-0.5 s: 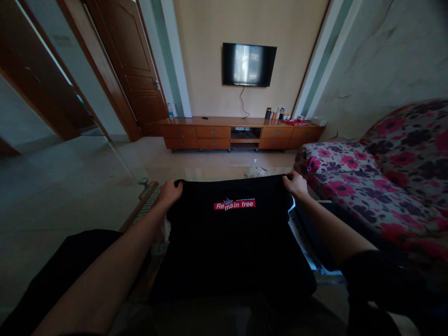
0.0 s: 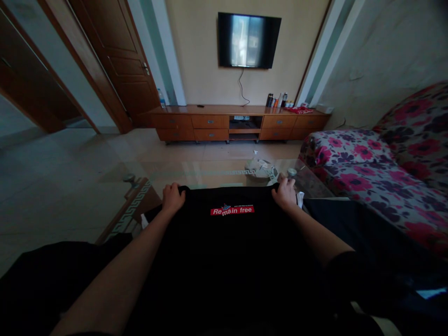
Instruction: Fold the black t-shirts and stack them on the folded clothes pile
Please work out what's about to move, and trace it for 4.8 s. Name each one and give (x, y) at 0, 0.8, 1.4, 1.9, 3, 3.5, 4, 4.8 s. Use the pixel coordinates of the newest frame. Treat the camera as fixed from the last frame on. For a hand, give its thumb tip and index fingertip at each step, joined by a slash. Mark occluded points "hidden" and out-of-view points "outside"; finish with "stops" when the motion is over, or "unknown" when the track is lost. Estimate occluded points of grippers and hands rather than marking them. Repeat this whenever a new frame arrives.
black t-shirt with red logo and white trim: (231, 252) (228, 246) (227, 246) (223, 258) (223, 252) (225, 255) (225, 254) (228, 255)
left hand: (183, 190)/(179, 186) (201, 196)/(200, 185) (176, 200)/(175, 196) (155, 245)/(144, 241) (156, 226)/(138, 219) (157, 227)/(151, 210) (153, 230)/(147, 212) (181, 248)/(176, 228)
right hand: (275, 188)/(282, 181) (252, 190)/(255, 181) (262, 196)/(264, 188) (258, 241)/(263, 227) (244, 266)/(245, 249) (245, 270)/(245, 250) stops

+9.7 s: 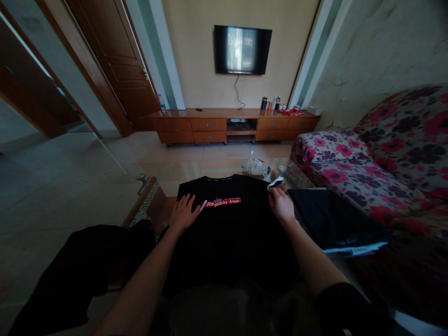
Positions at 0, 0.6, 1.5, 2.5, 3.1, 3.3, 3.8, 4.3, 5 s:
black t-shirt with red logo and white trim: (224, 230) (224, 230) (224, 230) (222, 229) (222, 229) (223, 229) (224, 230) (223, 232) (224, 242)
right hand: (271, 198)/(269, 192) (276, 214)/(278, 210) (271, 206)/(275, 205) (251, 196)/(258, 186) (246, 188)/(255, 180) (245, 189)/(255, 181) (251, 204)/(257, 193) (250, 210)/(258, 197) (277, 231)/(279, 239)

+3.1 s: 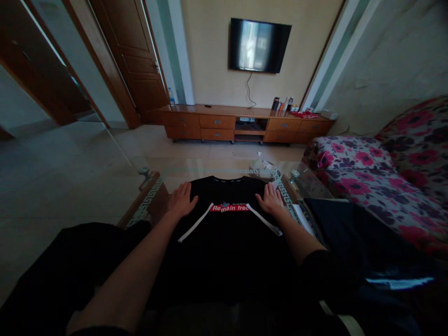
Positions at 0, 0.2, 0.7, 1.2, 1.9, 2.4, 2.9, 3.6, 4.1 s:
black t-shirt with red logo and white trim: (228, 237) (229, 237) (230, 239) (230, 242) (233, 257) (233, 262) (233, 260) (232, 256) (232, 266)
left hand: (196, 195)/(190, 184) (199, 197)/(190, 185) (199, 216)/(195, 202) (200, 223)/(194, 208) (163, 258)/(157, 270) outside/(146, 332) unknown
right hand: (257, 193)/(267, 184) (256, 194)/(267, 185) (263, 212)/(269, 200) (262, 219)/(270, 205) (297, 249)/(298, 259) outside unknown

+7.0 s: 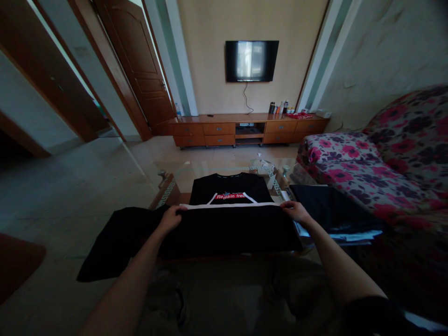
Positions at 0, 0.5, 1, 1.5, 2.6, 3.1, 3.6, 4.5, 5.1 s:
black t-shirt with red logo and white trim: (231, 218) (231, 217) (232, 217) (234, 211) stops
left hand: (179, 217)/(186, 210) (181, 217)/(188, 203) (191, 218)/(195, 205) (204, 214)/(204, 203) (231, 237)/(229, 216) (202, 233)/(199, 215) unknown
right hand: (284, 208)/(282, 206) (284, 206)/(282, 201) (276, 209)/(278, 197) (262, 212)/(263, 201) (228, 230)/(230, 214) (263, 233)/(262, 216) (269, 224)/(270, 209) (263, 205)/(269, 195) (264, 184)/(269, 179)

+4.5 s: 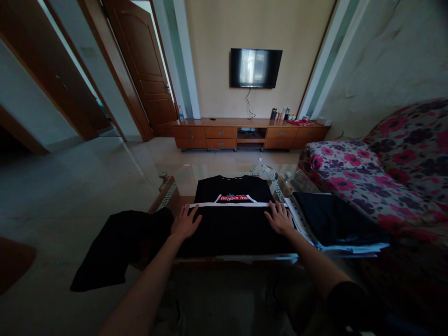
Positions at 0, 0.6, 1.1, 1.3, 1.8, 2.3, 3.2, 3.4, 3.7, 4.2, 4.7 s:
black t-shirt with red logo and white trim: (233, 217) (233, 215) (231, 220) (231, 220) (233, 212) (234, 224) (238, 228) stops
left hand: (200, 215)/(196, 205) (200, 193)/(194, 189) (203, 181)/(199, 176) (204, 178)/(200, 176) (197, 176)/(198, 175) (185, 226)/(190, 223) (204, 242)/(209, 238) (204, 245)/(209, 241) (191, 238)/(201, 229) (182, 241)/(193, 238) (187, 247)/(191, 246)
right hand: (266, 212)/(272, 202) (267, 191)/(272, 186) unknown

